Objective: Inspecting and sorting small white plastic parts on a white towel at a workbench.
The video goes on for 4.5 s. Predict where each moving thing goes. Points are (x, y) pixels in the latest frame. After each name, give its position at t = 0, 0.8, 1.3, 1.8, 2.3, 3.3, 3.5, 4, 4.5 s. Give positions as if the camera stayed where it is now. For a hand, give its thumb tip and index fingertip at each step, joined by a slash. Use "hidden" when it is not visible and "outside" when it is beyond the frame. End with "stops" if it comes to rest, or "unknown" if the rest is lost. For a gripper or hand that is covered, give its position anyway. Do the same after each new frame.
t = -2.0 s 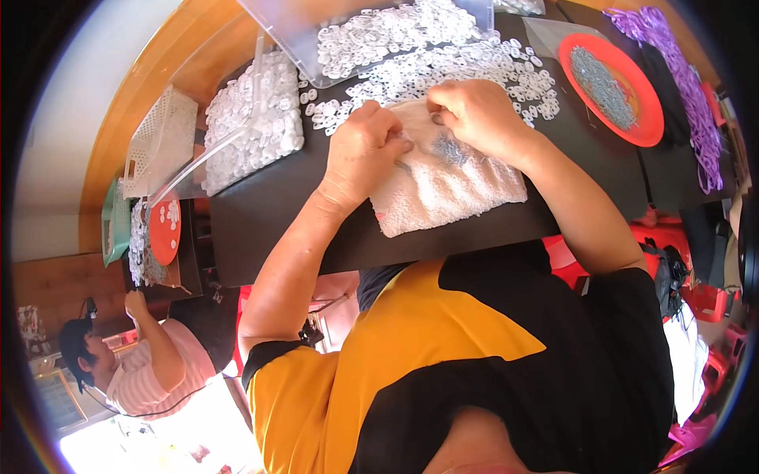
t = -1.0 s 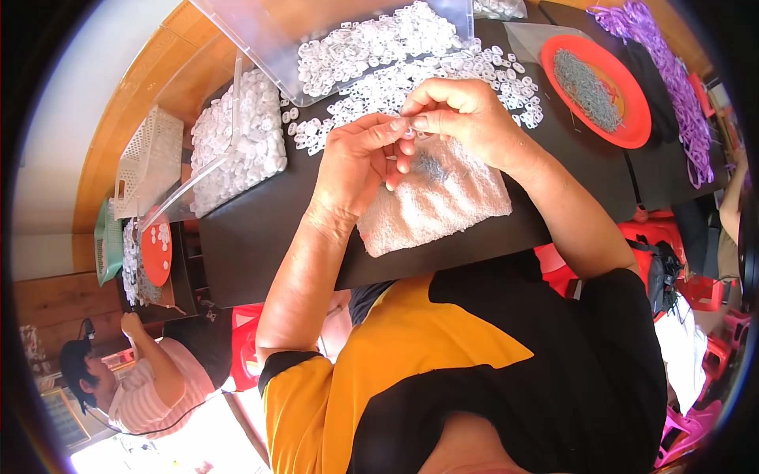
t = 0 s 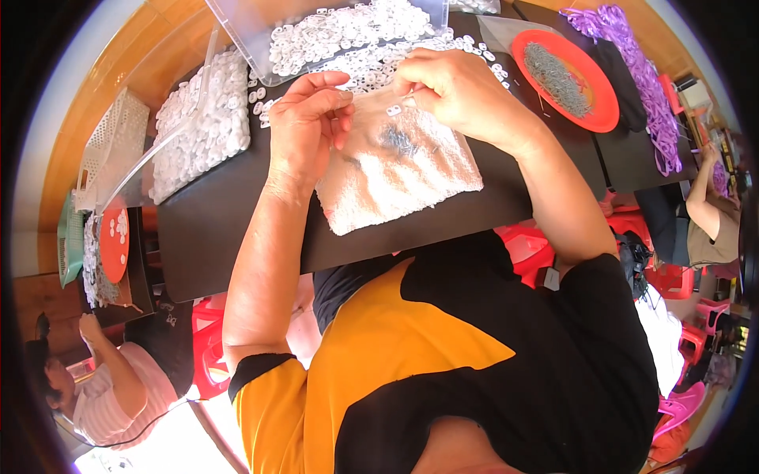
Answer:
left hand: (342, 91)/(346, 88) (363, 93)/(367, 92) (358, 101)/(363, 90) (359, 93)/(373, 91) (363, 97)/(366, 101) (371, 103)/(375, 96) stops
right hand: (418, 93)/(412, 94) (414, 96)/(415, 91) (396, 96)/(389, 92) (380, 95)/(384, 93) (403, 95)/(404, 96) (383, 102)/(387, 102) (392, 91)/(389, 90) stops

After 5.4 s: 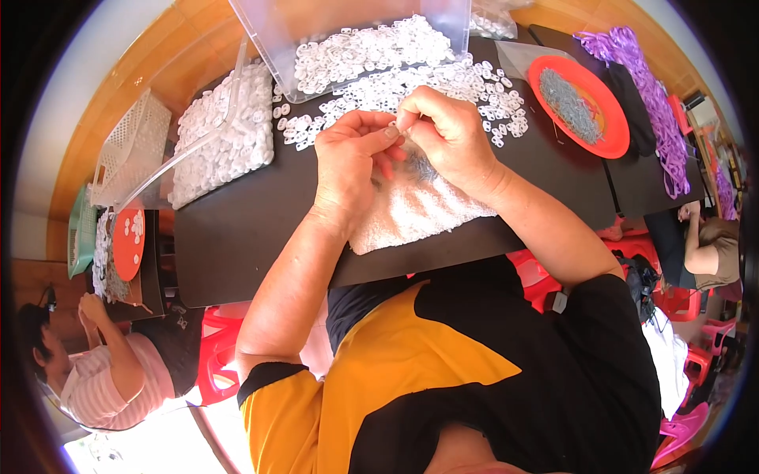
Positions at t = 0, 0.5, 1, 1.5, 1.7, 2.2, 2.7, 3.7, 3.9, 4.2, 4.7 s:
left hand: (397, 127)/(393, 122) (393, 128)/(393, 128) (385, 125)/(384, 127) (389, 127)/(388, 127) (388, 127)/(387, 127) (388, 126)/(388, 127) (385, 126)/(389, 125) (392, 140)/(394, 144) (394, 144)/(393, 149) (393, 142)/(392, 148) (391, 137)/(393, 145)
right hand: (416, 123)/(411, 121) (412, 124)/(408, 122) (405, 124)/(394, 114) (410, 121)/(397, 110) (414, 120)/(401, 110) (414, 135)/(409, 125) (414, 136)/(411, 126) (417, 143)/(411, 134) stops

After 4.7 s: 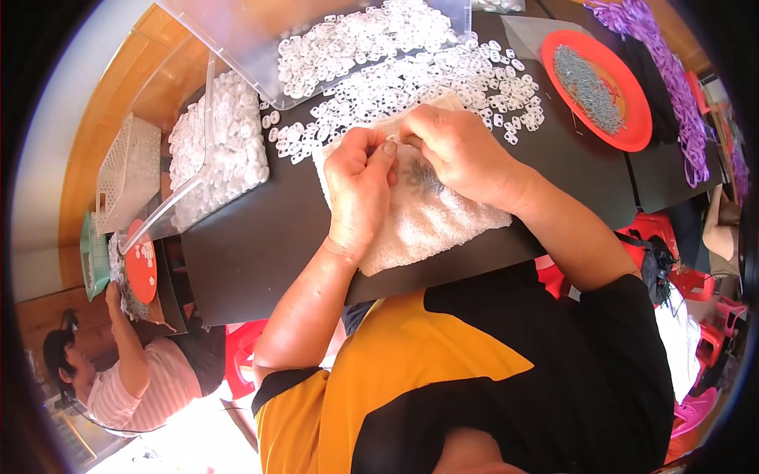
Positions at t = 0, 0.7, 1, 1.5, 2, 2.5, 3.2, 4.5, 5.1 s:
small white plastic part: (391, 140) (400, 144) (400, 147) (400, 147) (401, 136) (391, 128) hidden (388, 127) (387, 124)
right hand: (423, 142)/(414, 135) (420, 150)/(420, 140) (423, 153)/(421, 143) (418, 155)/(422, 148) (415, 105)/(411, 99) (438, 58)/(425, 53) (443, 54)/(432, 45) (464, 86)/(452, 80) (442, 115)/(444, 109)

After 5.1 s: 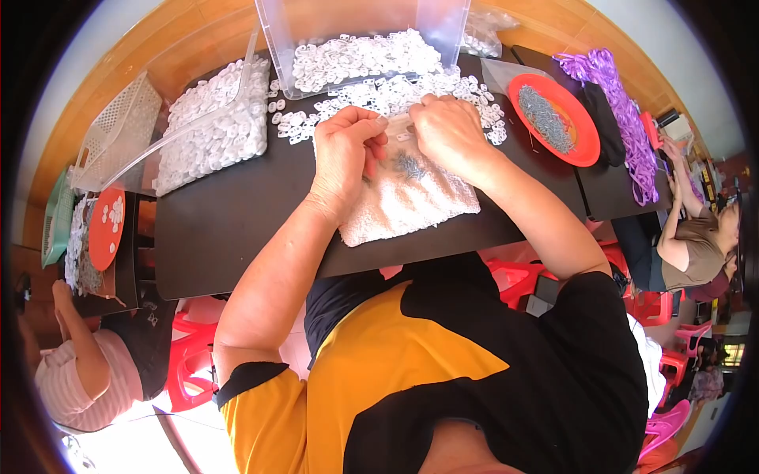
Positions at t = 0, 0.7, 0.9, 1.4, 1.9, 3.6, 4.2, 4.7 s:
small white plastic part: (383, 120) (381, 120) (380, 120) (382, 123) (381, 123) (388, 139) (391, 143) (394, 148)
small white plastic part: hidden hidden hidden (411, 123) hidden (397, 147) stops
left hand: (381, 122)/(382, 127) (377, 120)/(378, 127) (377, 121)/(378, 126) (380, 124)/(382, 128) (380, 125)/(379, 128) (388, 141)/(388, 147) (392, 145)/(390, 149) (392, 152)/(388, 156)
right hand: (424, 127)/(426, 123) (416, 122)/(418, 118) (413, 125)/(414, 121) (415, 117)/(416, 118) (410, 130)/(418, 127) (411, 149)/(414, 143) stops

